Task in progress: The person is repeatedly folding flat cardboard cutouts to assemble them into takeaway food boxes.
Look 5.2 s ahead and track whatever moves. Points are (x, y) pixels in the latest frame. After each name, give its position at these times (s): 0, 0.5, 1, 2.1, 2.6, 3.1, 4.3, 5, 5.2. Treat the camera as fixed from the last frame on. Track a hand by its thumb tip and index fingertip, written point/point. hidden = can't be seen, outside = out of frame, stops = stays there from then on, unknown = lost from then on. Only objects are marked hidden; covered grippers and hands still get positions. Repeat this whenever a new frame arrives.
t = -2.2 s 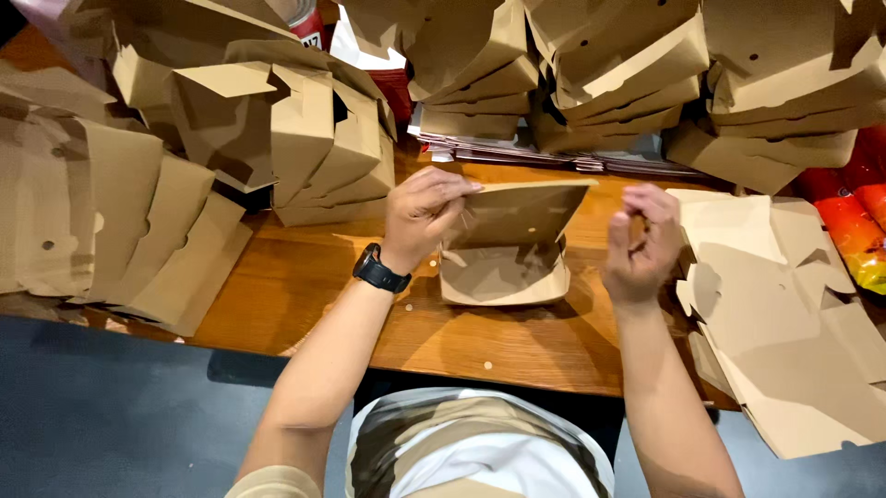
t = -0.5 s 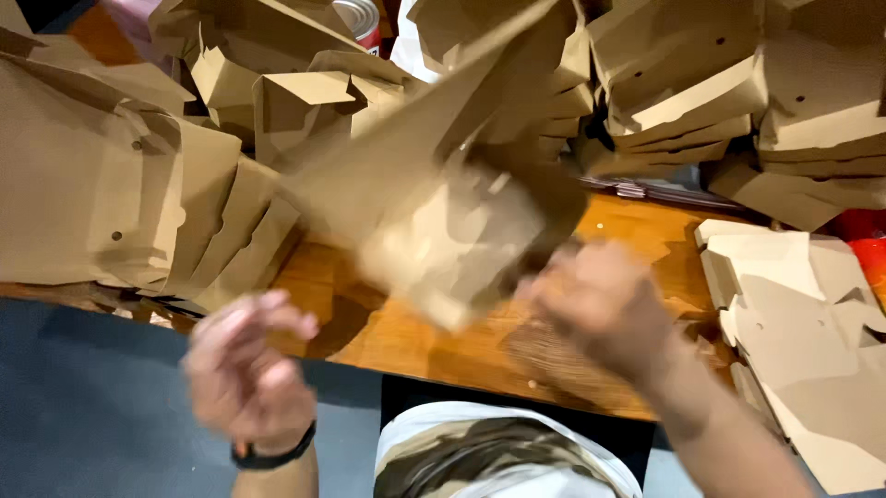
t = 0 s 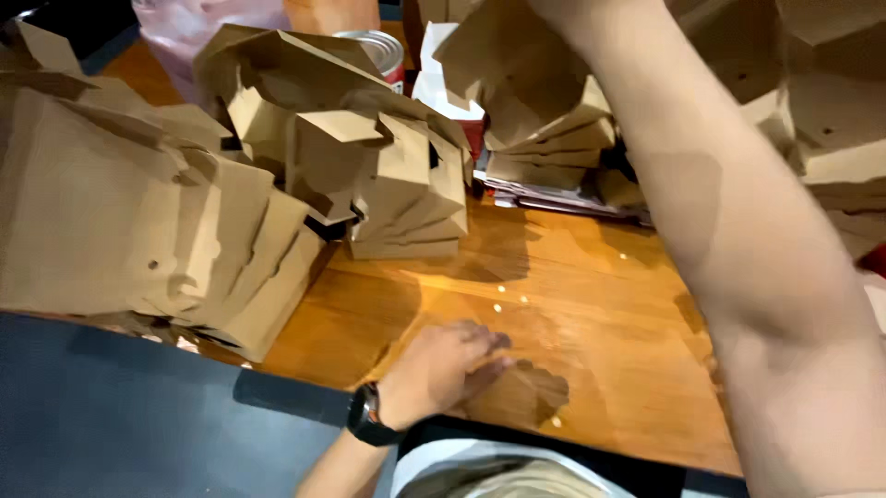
brown cardboard takeaway box: (440, 80) outside (444, 35) (437, 24) (439, 30) hidden hidden hidden hidden
brown cardboard takeaway box cutout: (855, 404) (855, 404) (855, 404) (855, 404) (855, 404) (855, 404) (855, 404) (867, 420) (868, 420)
left hand: (507, 360)/(500, 356) (515, 346)/(505, 339) (509, 339)/(500, 334) outside (422, 9)/outside (763, 140)/(769, 151) (819, 492)/outside stops

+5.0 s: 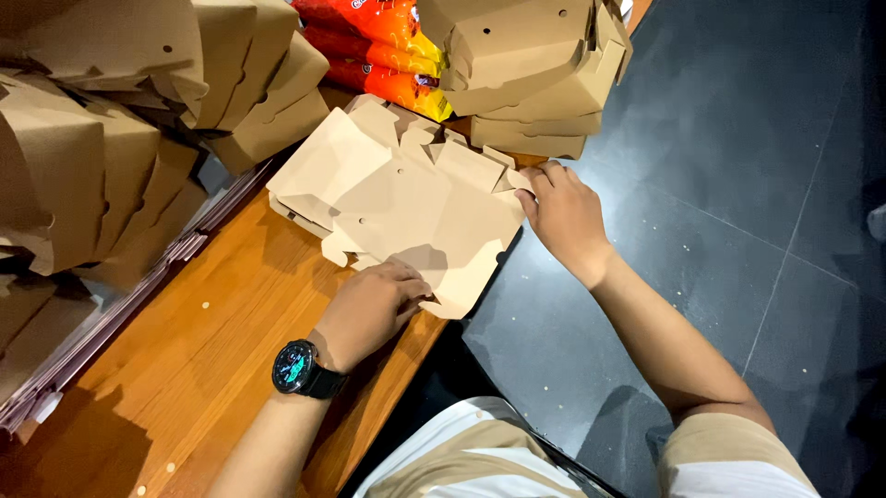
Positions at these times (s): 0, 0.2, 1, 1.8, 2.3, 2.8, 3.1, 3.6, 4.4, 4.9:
brown cardboard takeaway box cutout: (407, 210) (406, 210) (408, 198) (280, 304) outside (158, 478) (159, 467) (154, 439) (157, 415) (142, 420)
left hand: (414, 309)/(422, 301) (415, 312)/(424, 302) (322, 334)/(335, 289) outside/(267, 467) outside (196, 462)/(222, 468) (239, 430)/(250, 417) (274, 415)/(282, 416) (269, 420)/(276, 417) (272, 417)/(269, 414)
right hand: (518, 193)/(529, 176) (515, 199)/(526, 194) (478, 135)/(483, 142) (449, 370)/(437, 335) outside (297, 404)/(267, 392) (287, 407)/(281, 406) (286, 404)/(285, 403) (289, 417)/(298, 420) (294, 417)/(300, 411)

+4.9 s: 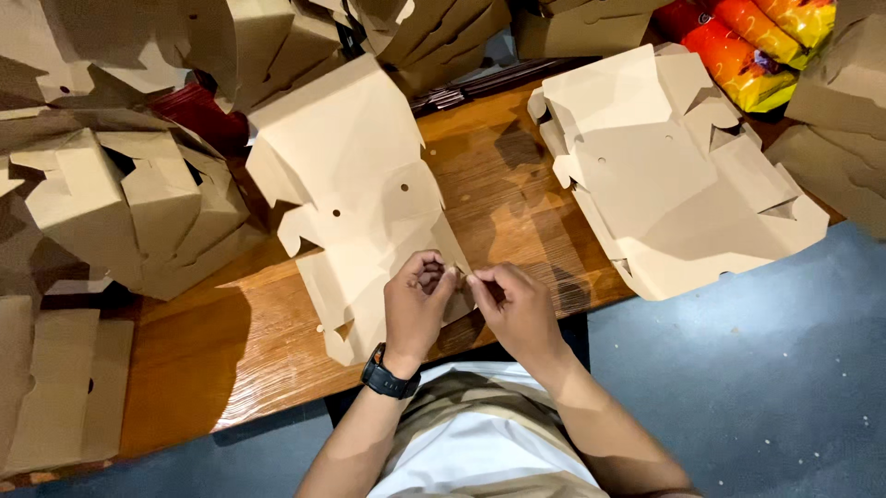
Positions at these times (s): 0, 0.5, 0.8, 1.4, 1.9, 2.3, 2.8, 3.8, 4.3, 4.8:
brown cardboard takeaway box cutout: (363, 208) (370, 213) (369, 212) (366, 220) (371, 250) (393, 246) (389, 243) (370, 235) (375, 230) (360, 240)
left hand: (450, 269)/(449, 265) (454, 272)/(449, 263) (455, 274)/(451, 262) (458, 279)/(458, 271) (479, 306)/(451, 284) (427, 342)/(419, 351) (366, 337)/(372, 342) (386, 320)/(395, 304) (389, 317)/(401, 305) (392, 315)/(411, 300)
right hand: (470, 281)/(475, 280) (469, 274)/(472, 277) (465, 276)/(469, 281) (463, 277)/(470, 284) (472, 270)/(487, 302) (474, 236)/(477, 255) (467, 277)/(450, 273) (433, 291)/(438, 292) (432, 294)/(436, 300) (431, 301)/(423, 307)

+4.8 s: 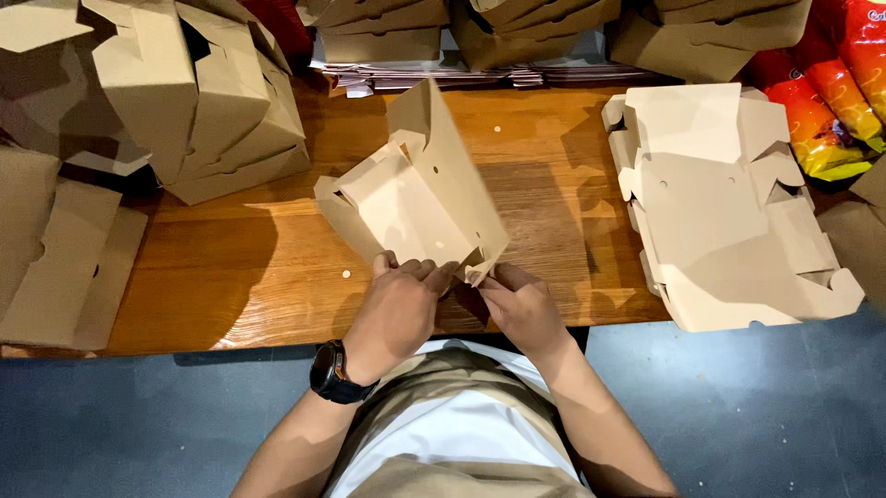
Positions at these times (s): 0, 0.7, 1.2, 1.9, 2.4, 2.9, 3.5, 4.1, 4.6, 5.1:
brown cardboard takeaway box cutout: (422, 201) (409, 196) (416, 199) (458, 218) (466, 246) (505, 210) (507, 191) (507, 186) (485, 182) (479, 180)
left hand: (436, 284)/(456, 274) (439, 295)/(454, 279) (443, 296)/(455, 281) (359, 307)/(388, 290) (381, 288)/(389, 280) (461, 283)/(471, 276) (496, 277)/(510, 263) (493, 274)/(507, 257) (495, 276)/(505, 262) (496, 267)/(500, 258)
right hand: (476, 280)/(468, 284) (478, 273)/(491, 293) (476, 284)/(486, 295) (534, 287)/(520, 276) (574, 303)/(567, 312) (518, 314)/(518, 308) (541, 274)/(541, 274) (536, 273)/(538, 274) (533, 274)/(533, 275) (542, 277)/(557, 259)

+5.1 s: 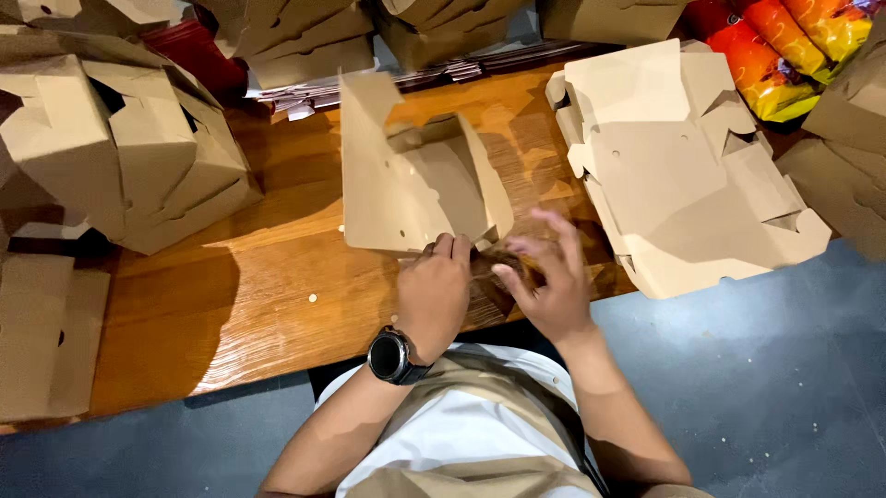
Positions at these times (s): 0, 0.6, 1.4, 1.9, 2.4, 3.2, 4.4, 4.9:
brown cardboard takeaway box cutout: (422, 180) (376, 267) (385, 304) (386, 292) (392, 296) (391, 296) (391, 285) (392, 283)
left hand: (455, 264)/(457, 255) (495, 330)/(493, 266) (429, 261)/(416, 260) (410, 218)/(413, 243) (400, 234)/(399, 241) (398, 248)/(401, 228) stops
right hand: (498, 268)/(509, 247) (501, 238)/(510, 260) (439, 238)/(434, 234) (435, 218)/(424, 205) (446, 227)/(434, 228) (450, 222)/(423, 213) (447, 216)/(430, 209) (444, 219)/(432, 204)

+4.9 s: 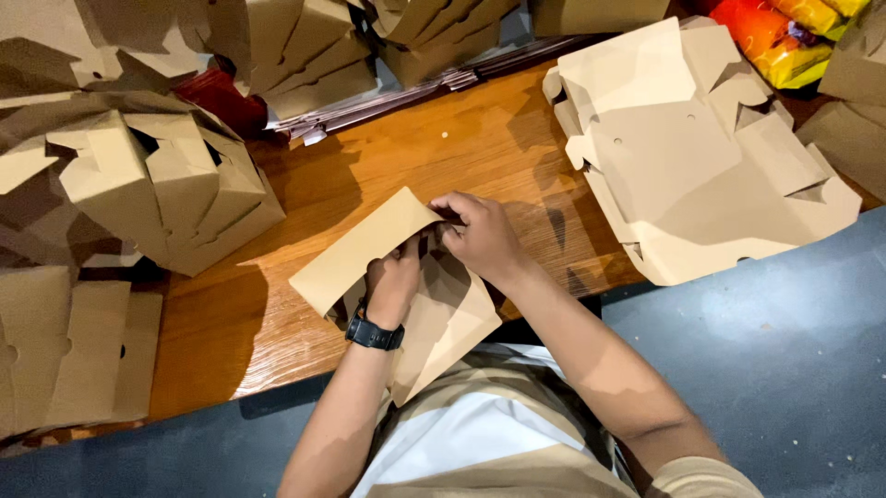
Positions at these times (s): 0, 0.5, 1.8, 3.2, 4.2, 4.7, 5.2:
brown cardboard takeaway box cutout: (404, 288) (402, 285) (397, 280) (354, 236) (350, 242) stops
left hand: (409, 252)/(411, 233) (413, 210)/(413, 219) (419, 221)/(406, 209) (409, 215)/(405, 239) (410, 222)/(411, 235) (406, 218)/(408, 231) (405, 224)/(406, 242)
right hand: (446, 223)/(431, 209) (436, 222)/(432, 208) (431, 222)/(422, 205) (436, 229)/(445, 219) (434, 224)/(434, 227) (425, 226)/(431, 223) (414, 223)/(423, 225)

